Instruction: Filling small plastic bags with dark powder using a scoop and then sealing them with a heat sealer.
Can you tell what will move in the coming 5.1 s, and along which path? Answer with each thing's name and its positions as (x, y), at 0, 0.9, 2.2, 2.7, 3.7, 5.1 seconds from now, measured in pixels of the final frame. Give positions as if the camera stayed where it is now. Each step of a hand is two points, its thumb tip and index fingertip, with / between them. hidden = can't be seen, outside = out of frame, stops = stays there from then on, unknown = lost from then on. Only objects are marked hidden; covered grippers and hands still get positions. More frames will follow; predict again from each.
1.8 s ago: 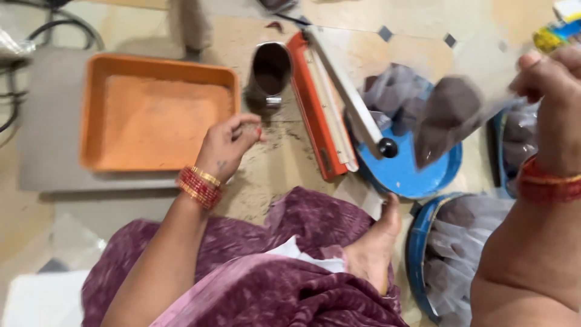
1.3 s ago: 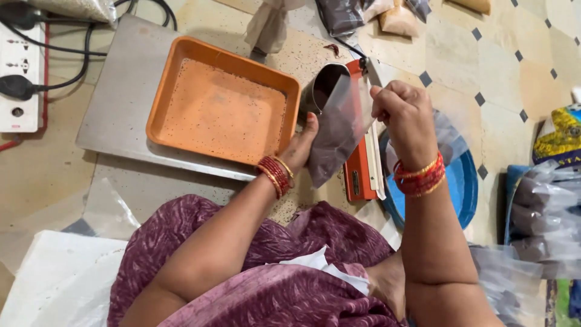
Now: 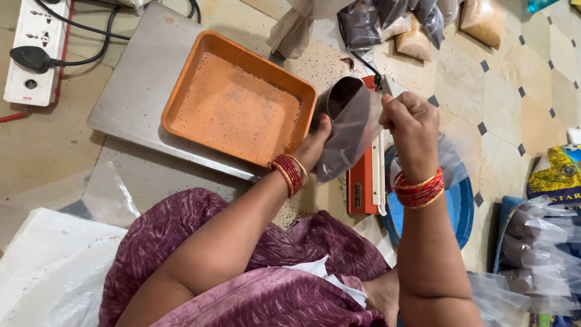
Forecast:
small plastic bag of dark powder: (348, 138) (300, 117) (304, 122) (310, 120) (309, 113) (333, 194)
left hand: (321, 115)/(349, 136) (267, 77)/(272, 90) (273, 73)/(286, 84) (270, 75)/(286, 87) (299, 136)/(289, 109) (327, 167)/(326, 171)
right hand: (390, 97)/(387, 120) (332, 155)/(338, 143) (328, 101)/(326, 104) (369, 132)/(372, 130) (354, 179)/(349, 176) (354, 199)/(350, 201)

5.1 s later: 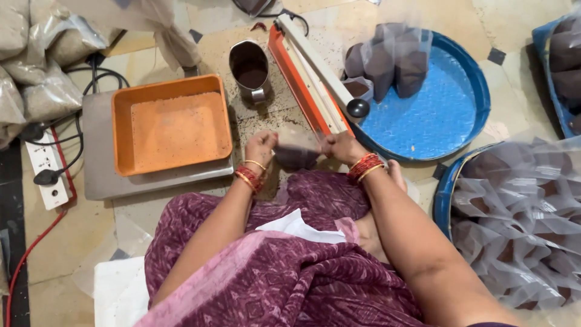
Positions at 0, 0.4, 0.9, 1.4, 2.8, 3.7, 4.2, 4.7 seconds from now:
small plastic bag of dark powder: (296, 151) (298, 152) (318, 135) (311, 124) (312, 122) (307, 118) (299, 167) hidden
left hand: (274, 131)/(278, 135) (281, 129)/(283, 136) (304, 128)/(309, 139) (300, 120)/(299, 121) (302, 117)/(303, 119) (302, 122)/(300, 118) (278, 152)/(277, 154) (278, 146)/(281, 146)
right hand: (319, 145)/(319, 148) (312, 148)/(316, 150) (338, 122)/(339, 124) (394, 103)/(391, 96) (340, 107)/(364, 84) (339, 122)/(347, 108) (307, 147)/(309, 151) unknown

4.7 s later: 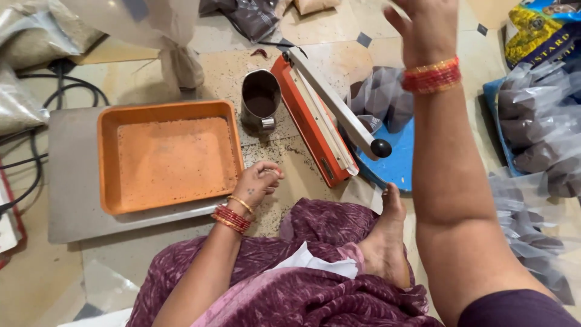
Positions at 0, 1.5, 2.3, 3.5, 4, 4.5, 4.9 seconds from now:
small plastic bag of dark powder: hidden (343, 156) (272, 125) (208, 128) stops
left hand: (279, 173)/(280, 173) (311, 165)/(316, 144) (254, 144)/(287, 151) (155, 128)/(181, 128) (150, 130)/(175, 127) (152, 130)/(172, 129) (155, 129)/(175, 128)

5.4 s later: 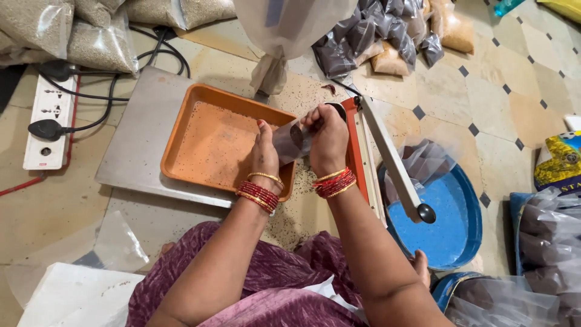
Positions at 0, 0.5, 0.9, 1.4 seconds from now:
small plastic bag of dark powder: (292, 142) (295, 137) (294, 136) (296, 126)
left hand: (259, 122)/(264, 124) (291, 150)/(272, 132) (302, 156)/(283, 148) (290, 136)/(291, 133)
right hand: (328, 104)/(322, 115) (331, 111)/(330, 113) (336, 173)/(338, 164) (335, 188)/(331, 181)

